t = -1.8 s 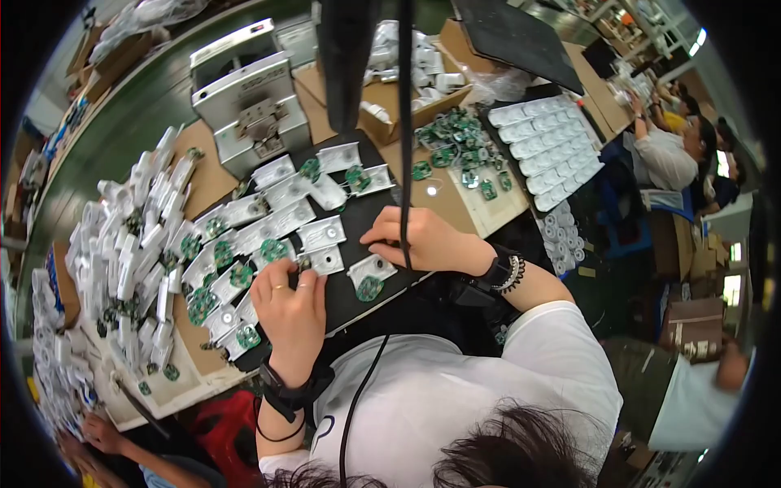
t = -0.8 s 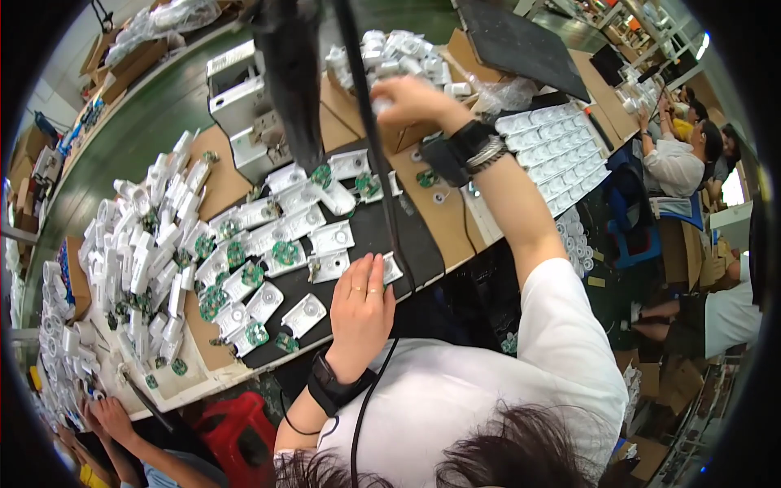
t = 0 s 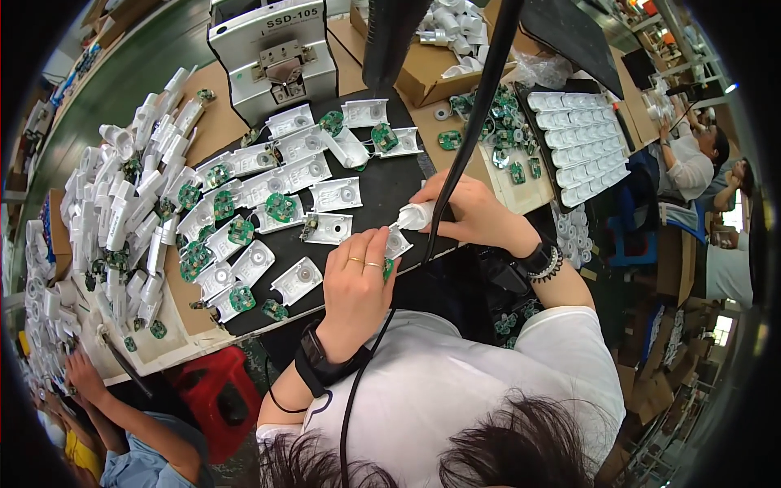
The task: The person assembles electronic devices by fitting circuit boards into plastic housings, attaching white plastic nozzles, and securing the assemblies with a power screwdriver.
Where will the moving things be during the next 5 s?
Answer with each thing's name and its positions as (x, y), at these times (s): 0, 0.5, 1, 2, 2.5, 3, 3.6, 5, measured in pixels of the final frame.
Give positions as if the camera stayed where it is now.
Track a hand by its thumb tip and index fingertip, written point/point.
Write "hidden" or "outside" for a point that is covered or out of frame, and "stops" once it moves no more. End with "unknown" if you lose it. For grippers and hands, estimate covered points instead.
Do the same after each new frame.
black power screwdriver: (393, 37) (393, 37) (393, 37) outside (521, 221) (509, 234) (500, 221) outside
white housing with circuit board: (393, 244) (395, 243) (392, 241) (395, 241) (399, 239) (398, 236) (393, 237) (69, 275)
white plastic nozzle: (415, 216) (414, 232) (412, 235) (421, 232) hidden hidden hidden hidden
left hand: (391, 263)/(383, 230) (388, 261)/(383, 228) (379, 269)/(398, 240) (387, 267)/(400, 239) (394, 262)/(401, 240) (397, 260)/(394, 251) (397, 260)/(392, 249) (79, 279)/(71, 284)
right hand: (428, 232)/(420, 204) (429, 243)/(407, 219) (435, 246)/(401, 222) (251, 11)/outside (425, 262)/(444, 164) (408, 280)/(425, 210) (396, 268)/(413, 213) (509, 65)/(502, 47)

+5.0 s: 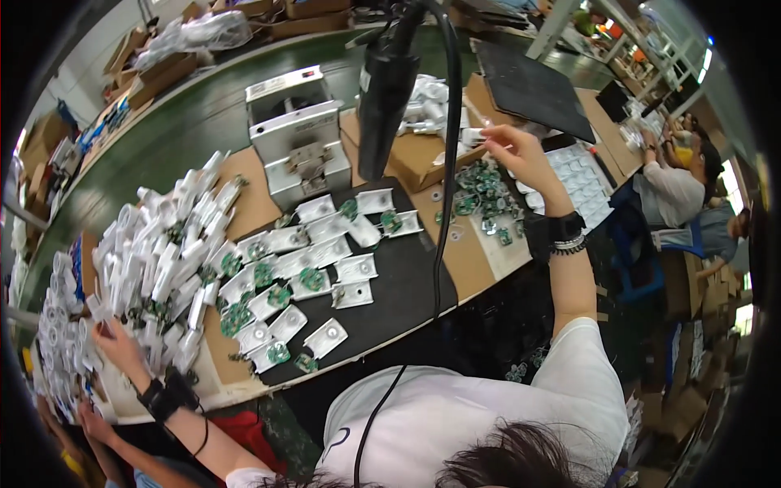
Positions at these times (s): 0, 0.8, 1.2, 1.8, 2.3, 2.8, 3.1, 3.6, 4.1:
white housing with circuit board: (325, 338) (325, 338) (330, 336) (341, 337) (349, 335) stops
white plastic nozzle: hidden (453, 90) (419, 265) (430, 288) (385, 322) stops
left hand: (108, 319)/(98, 321) (192, 334)/(169, 316) (339, 355)/(321, 329) (345, 354)/(333, 326) (352, 350)/(340, 319) (350, 352)/(347, 325) (350, 355)/(364, 331) (347, 353)/(355, 331) (348, 349)/(356, 332)
right hand: (489, 144)/(482, 129) (453, 94)/(458, 76) (425, 275)/(410, 261) (431, 298)/(408, 280) (398, 328)/(373, 315) (396, 333)/(380, 322) (391, 331)/(379, 318) (443, 125)/(442, 114) (443, 175)/(439, 158)

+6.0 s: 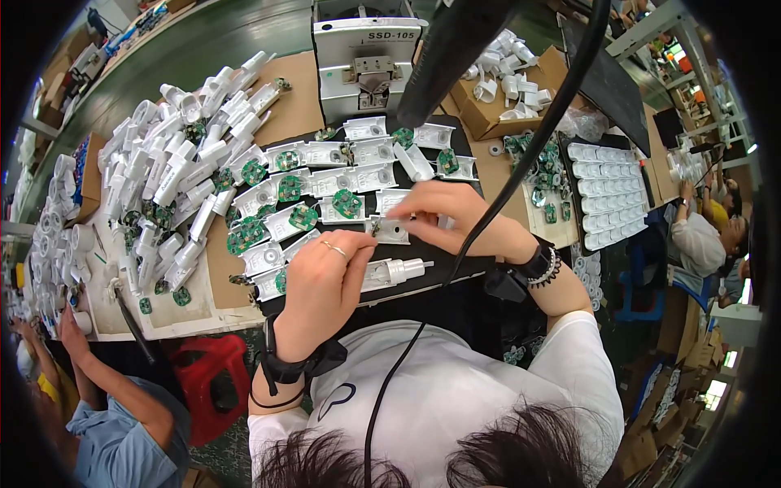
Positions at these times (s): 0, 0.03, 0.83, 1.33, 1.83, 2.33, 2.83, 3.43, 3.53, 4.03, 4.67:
left hand: (367, 256)/(371, 246) (364, 256)/(367, 246) (376, 253)/(374, 246) (387, 256)/(393, 237) (376, 246)/(384, 215) (378, 245)/(380, 216) (390, 251)/(380, 224) (390, 253)/(381, 231) (394, 252)/(386, 233) (395, 254)/(393, 234) (391, 256)/(392, 237)
right hand: (412, 235)/(400, 221) (406, 233)/(394, 220) (400, 196)/(386, 180) (413, 246)/(396, 235) (414, 237)/(406, 227) (411, 233)/(409, 227) (411, 228)/(412, 223) (412, 228)/(411, 224) (414, 230)/(411, 226) (416, 246)/(406, 234) (414, 240)/(403, 234)

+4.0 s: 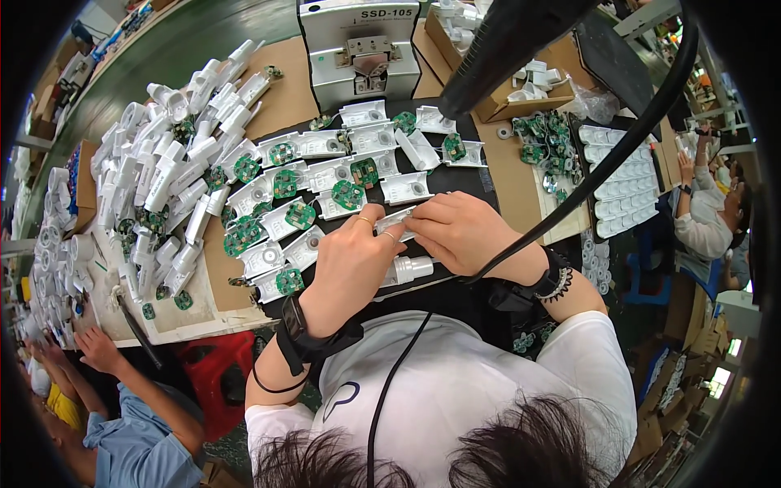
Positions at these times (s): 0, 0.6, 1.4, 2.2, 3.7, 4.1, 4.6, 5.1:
white housing with circuit board: (395, 223) (397, 224) (402, 232) (382, 232) (373, 238) (386, 233) (397, 226) (402, 225)
white plastic nozzle: hidden hidden hidden hidden (487, 214) (487, 214) (466, 205) (440, 223)
left hand: (400, 246)/(397, 225) (396, 248)/(396, 228) (388, 255)/(403, 239) (367, 256)/(383, 238) (372, 265)/(387, 242) (367, 253)/(382, 232) (388, 245)/(397, 228) (390, 246)/(395, 230)
right hand: (422, 237)/(411, 225) (420, 231)/(408, 224) (430, 218)/(427, 204) (400, 232)/(381, 222) (377, 250)/(367, 233) (476, 198)/(473, 176) (464, 226)/(464, 189) (435, 239)/(426, 209)

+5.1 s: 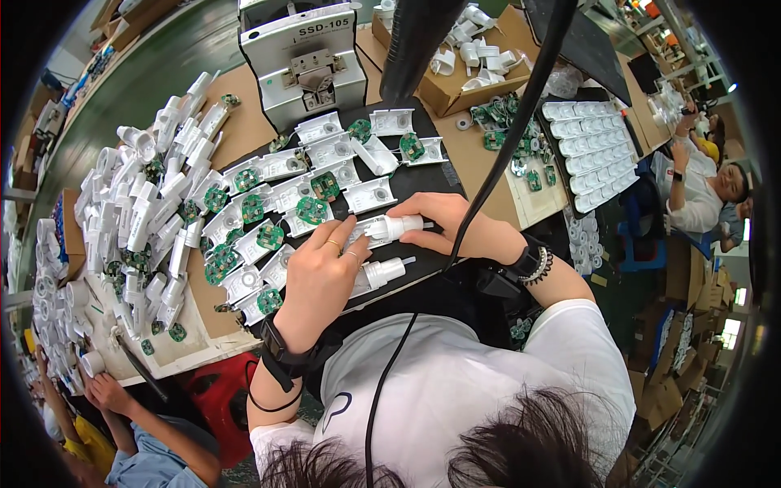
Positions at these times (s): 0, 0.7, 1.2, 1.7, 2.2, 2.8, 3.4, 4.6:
white plastic nozzle: hidden hidden hidden hidden hidden (439, 65) (441, 191) (400, 191)
left hand: (362, 254)/(365, 238) (347, 262)/(371, 237) (346, 264)/(373, 237) (339, 265)/(367, 240) (344, 261)/(365, 241) (353, 258)/(371, 238) (362, 251)/(365, 234) (360, 221)/(365, 210)
right hand: (406, 241)/(392, 213) (406, 240)/(392, 217) (503, 146)/(500, 127) (499, 150)/(505, 137) (496, 103)/(498, 87) (445, 66)/(431, 52) (445, 187)/(433, 175) (416, 198)/(397, 181)

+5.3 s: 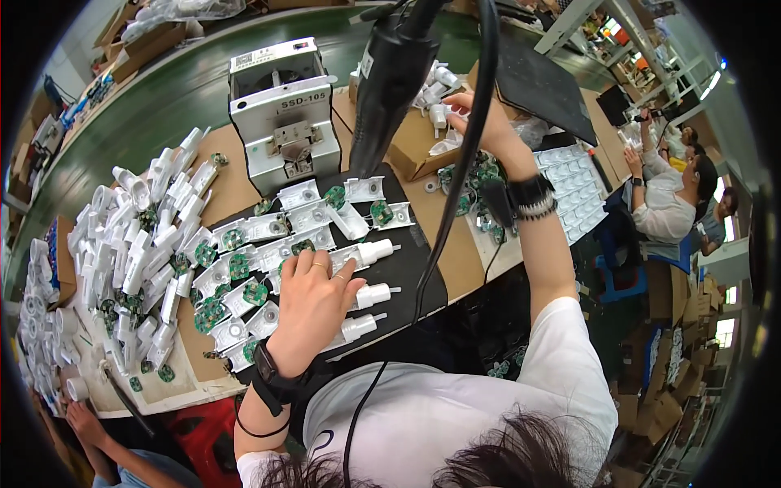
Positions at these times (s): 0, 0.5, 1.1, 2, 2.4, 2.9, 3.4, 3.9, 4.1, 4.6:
white plastic nozzle: hidden hidden hidden (433, 240) (441, 222) (421, 208) stops
left hand: (359, 283)/(353, 263) (360, 278)/(354, 261) (356, 277)/(354, 260) (278, 321)/(277, 308) (283, 349)/(279, 329) (358, 237)/(356, 216) (371, 210)/(381, 190) (357, 205)/(358, 193) (364, 210)/(361, 196) (390, 229)/(386, 208)
right hand: (446, 118)/(444, 103) (431, 120)/(436, 104) (433, 123)/(432, 121) (444, 253)/(444, 239) (440, 237)/(431, 207) (426, 216)/(409, 196) (427, 217)/(405, 202) (428, 216)/(405, 203) stops

